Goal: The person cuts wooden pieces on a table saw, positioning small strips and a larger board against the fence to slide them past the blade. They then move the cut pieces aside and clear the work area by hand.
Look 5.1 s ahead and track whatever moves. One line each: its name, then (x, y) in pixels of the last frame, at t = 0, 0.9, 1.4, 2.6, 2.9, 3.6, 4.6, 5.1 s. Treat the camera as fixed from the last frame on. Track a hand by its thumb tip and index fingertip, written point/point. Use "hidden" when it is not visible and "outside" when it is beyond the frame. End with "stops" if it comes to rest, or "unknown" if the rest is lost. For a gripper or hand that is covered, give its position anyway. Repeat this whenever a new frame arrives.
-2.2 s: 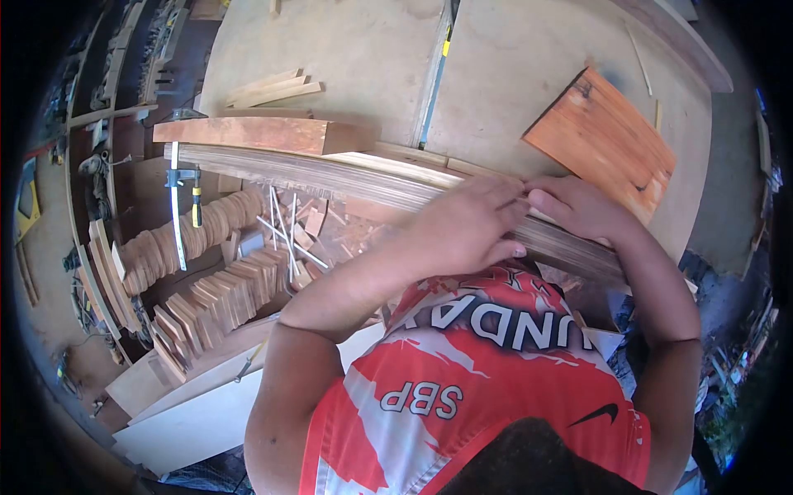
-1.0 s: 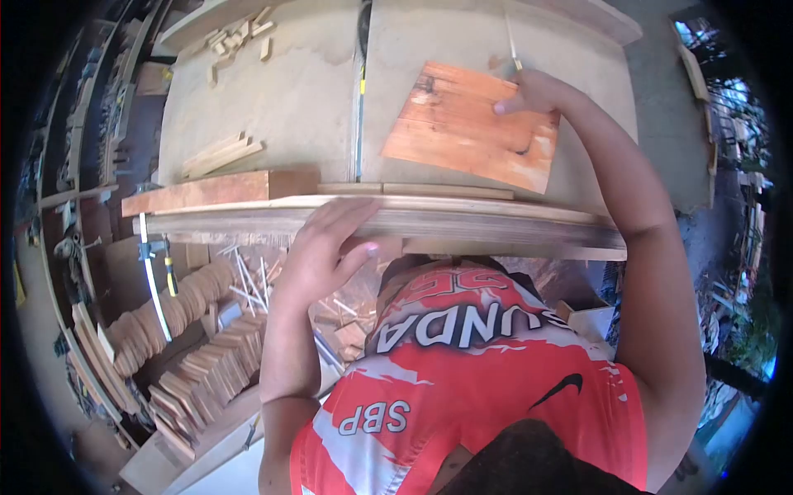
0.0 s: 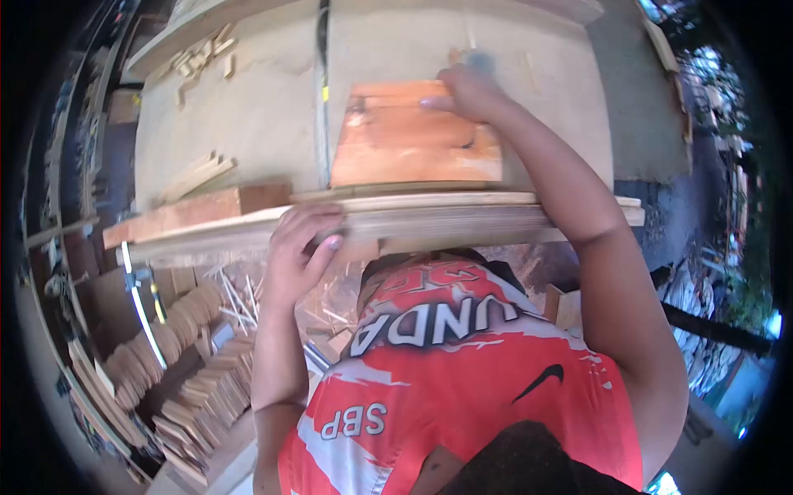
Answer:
reddish wooden board: (418, 134) (408, 136) (402, 139) (396, 134) (407, 134) (414, 131) (405, 117) (389, 100)
plywood crosscut sled: (353, 130) (353, 130) (353, 130) (353, 130) (353, 130) (364, 114) (351, 124) (334, 116)
left hand: (335, 234)/(336, 217) (344, 243)/(340, 226) (340, 246)/(334, 233) (294, 189)/(294, 182) (294, 190)/(295, 183) (464, 185)/(455, 195) (464, 208)/(451, 211) (460, 193)/(447, 184)
right hand: (424, 102)/(443, 82) (410, 122)/(421, 81) (412, 127)/(412, 78) (421, 144)/(420, 85) (424, 146)/(423, 85) (420, 149)/(417, 85) (435, 124)/(427, 77) (438, 104)/(423, 63)

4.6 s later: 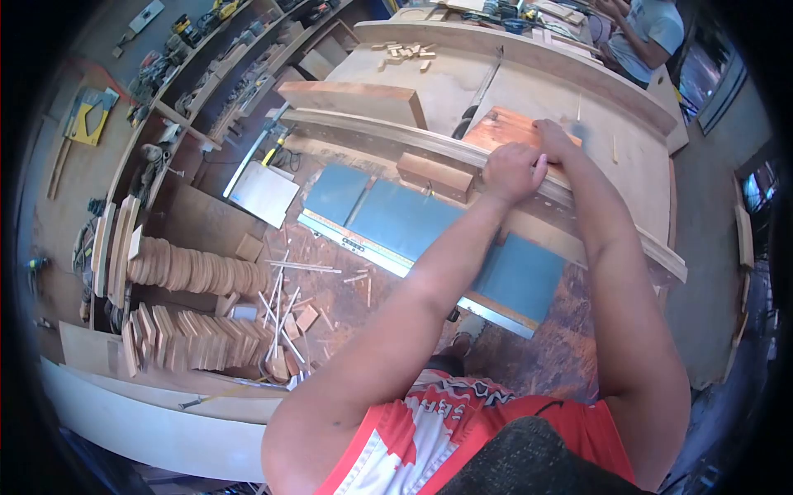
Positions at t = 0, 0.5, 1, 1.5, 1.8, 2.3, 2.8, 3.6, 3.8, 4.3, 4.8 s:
reddish wooden board: (514, 134) (508, 129) (507, 137) (515, 145) (517, 150) (515, 154) (514, 159) (564, 151) stops
plywood crosscut sled: (483, 109) (471, 114) (471, 114) (462, 124) stops
small cut wooden block: hidden hidden hidden hidden hidden (434, 151) (434, 151) (434, 151) (428, 142) (390, 61) hidden
left hand: (543, 154)/(534, 158) (541, 159)/(534, 156) (546, 162)/(538, 158) (387, 213)/(395, 209) (367, 212)/(374, 213) (328, 70)/(332, 74) (347, 73)/(350, 80) (361, 79)/(363, 92) stops
right hand: (532, 151)/(533, 119) (537, 147)/(532, 117) (528, 151)/(527, 120) (525, 159)/(528, 121) (527, 161)/(530, 120) (532, 158)/(531, 118) (526, 131)/(545, 127) (475, 136)/(478, 136) (429, 141)/(436, 142) (418, 80)/(429, 81) (465, 160)/(471, 161)

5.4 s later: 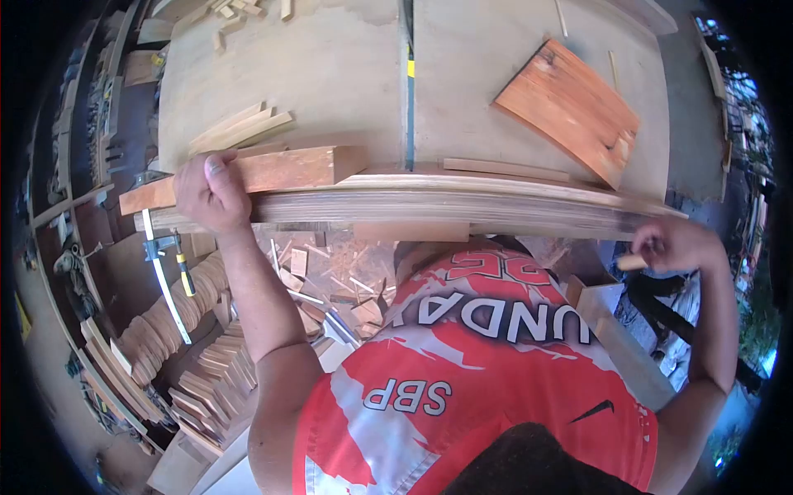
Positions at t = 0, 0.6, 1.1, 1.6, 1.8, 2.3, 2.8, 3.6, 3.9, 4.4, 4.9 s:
reddish wooden board: (570, 109) (570, 109) (570, 109) (570, 109) (570, 109) (556, 112) (511, 118) (514, 114) (510, 109) (522, 86) (555, 98)
long thin wooden strip: (508, 170) (490, 169) (425, 166) (399, 165) (434, 165) stops
pale wooden strip: (248, 131) (248, 131) (248, 131) (248, 131) (248, 131) (248, 131) (248, 131) (248, 131) (246, 134) (244, 137) (410, 7)
left hand: (214, 154)/(230, 151) (211, 153)/(230, 150) (214, 154)/(231, 150) (213, 152)/(230, 148) (215, 151)/(231, 152) (299, 146)/(285, 146) (399, 141)/(394, 143) (444, 156)/(433, 136) (260, 91)/(261, 76) (242, 124)/(242, 116) outside
right hand: (647, 261)/(639, 249) (549, 172)/(545, 167) (487, 157)/(482, 159) (429, 151)/(421, 159) (450, 130)/(433, 120) (567, 84)/(576, 66) (507, 88)/(511, 56) (540, 149)/(524, 87) (561, 168)/(554, 106) (575, 134)/(581, 97) (575, 137)/(588, 85)

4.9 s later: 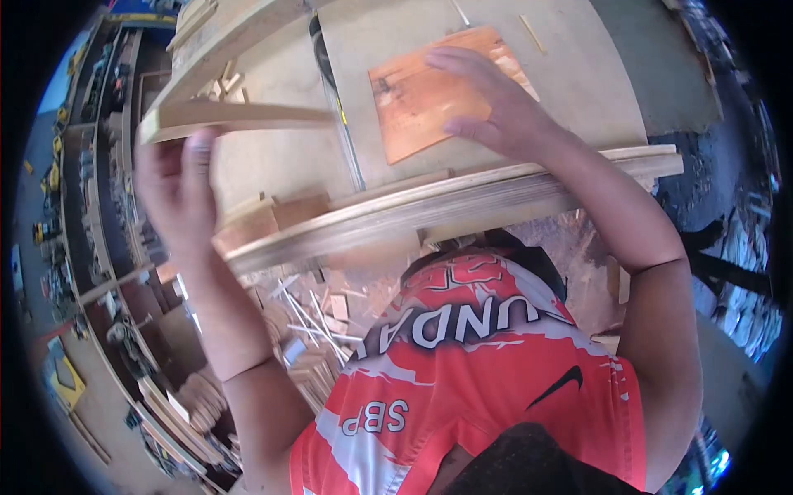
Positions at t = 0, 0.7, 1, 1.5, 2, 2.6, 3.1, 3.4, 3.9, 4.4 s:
reddish wooden board: (444, 93) (452, 84) (452, 84) (452, 84) (440, 96) (445, 119) (445, 119) (445, 116) (447, 101) (454, 81)
long thin wooden strip: (396, 188) (508, 158) (502, 161) (501, 159) (501, 159) (501, 159) (501, 159) hidden hidden hidden
pale wooden strip: (242, 118) (386, 186) (388, 188) (386, 190) (385, 190) (385, 190) (385, 190) hidden hidden hidden
left hand: (205, 124)/(207, 101) (448, 159)/(442, 153) (444, 160)/(438, 157) (441, 162)/(441, 157) (376, 187)/(376, 194) (398, 196)/(392, 206) (413, 203)/(399, 199) (410, 208)/(393, 201) (401, 172)/(376, 147) (367, 233)/(368, 229)
right hand: (449, 123)/(437, 69) (538, 145)/(525, 139) (533, 148)/(532, 145) (506, 134)/(511, 132) (414, 85)/(406, 53) (422, 107)/(422, 66) (423, 109)/(422, 66) (427, 103)/(425, 58) (432, 98)/(437, 54) (446, 88)/(447, 48)

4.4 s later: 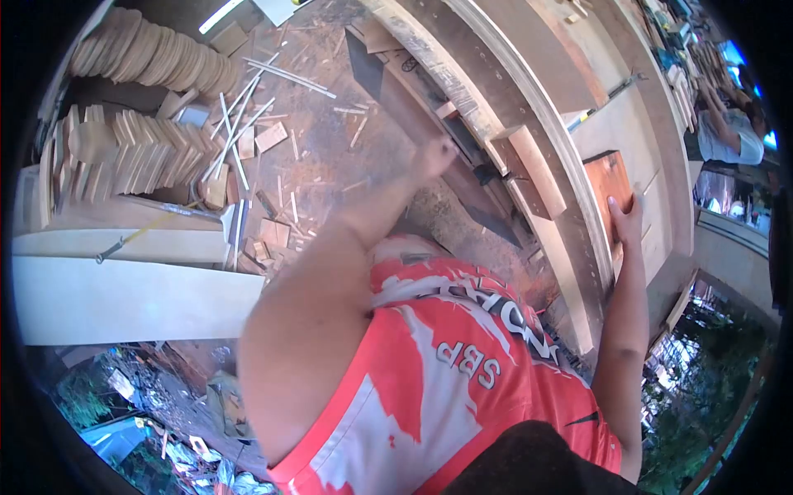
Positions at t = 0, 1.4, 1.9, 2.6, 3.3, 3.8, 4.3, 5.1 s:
reddish wooden board: (610, 198) (609, 198) (614, 197) (614, 181) (608, 194) (610, 197) (609, 200) (641, 260)
plywood crosscut sled: (589, 130) (635, 174) (628, 170) (617, 139) (605, 131) (589, 118) (589, 118) (604, 156)
left hand: (460, 150)/(459, 148) (632, 257)/(625, 254) (633, 271)/(625, 266) (623, 268)/(619, 253) (593, 283)/(593, 273) (433, 102)/(442, 107) (540, 266)/(539, 260) (617, 274)/(616, 246)
right hand: (610, 196)/(630, 190) (609, 208)/(637, 192) (611, 212)/(641, 200) (619, 209)/(639, 196) (611, 205)/(635, 194) (610, 211)/(636, 196) (630, 190)/(633, 193) (604, 301)/(617, 276)

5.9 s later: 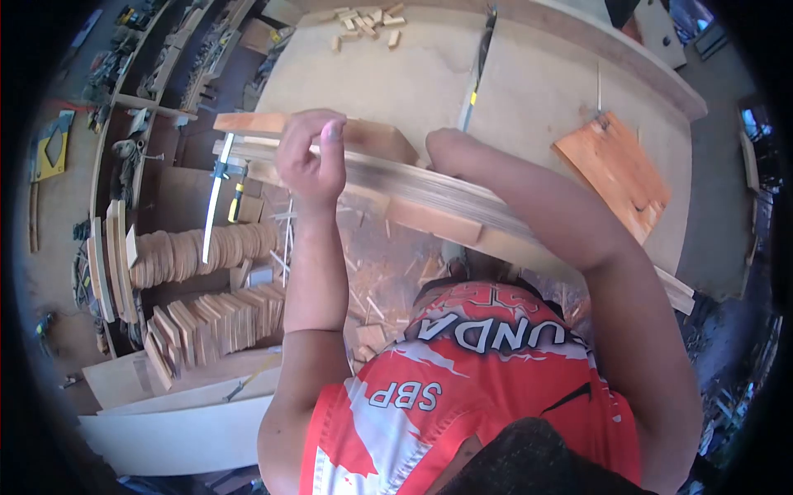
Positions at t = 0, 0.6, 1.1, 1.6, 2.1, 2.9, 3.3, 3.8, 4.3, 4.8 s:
small cut wooden block: hidden (408, 103) (367, 86) (365, 85) (369, 85) (372, 90) (372, 95) (358, 51) (347, 39) (348, 37)
left hand: (335, 115)/(341, 118) (348, 74)/(347, 68) (363, 91)/(360, 72) (332, 66)/(335, 65) (355, 79)/(358, 69) (356, 80)/(359, 71) (350, 78)/(351, 67) (293, 73)/(288, 73) (287, 66)/(283, 70) (289, 64)/(283, 68)
right hand: (434, 161)/(439, 157) (406, 95)/(411, 104) (372, 92)/(375, 87) (369, 93)/(373, 86) (379, 79)/(379, 72) (383, 99)/(377, 82) (380, 101)/(383, 88) (361, 53)/(365, 45) (351, 37)/(353, 30) (351, 32)/(354, 26)

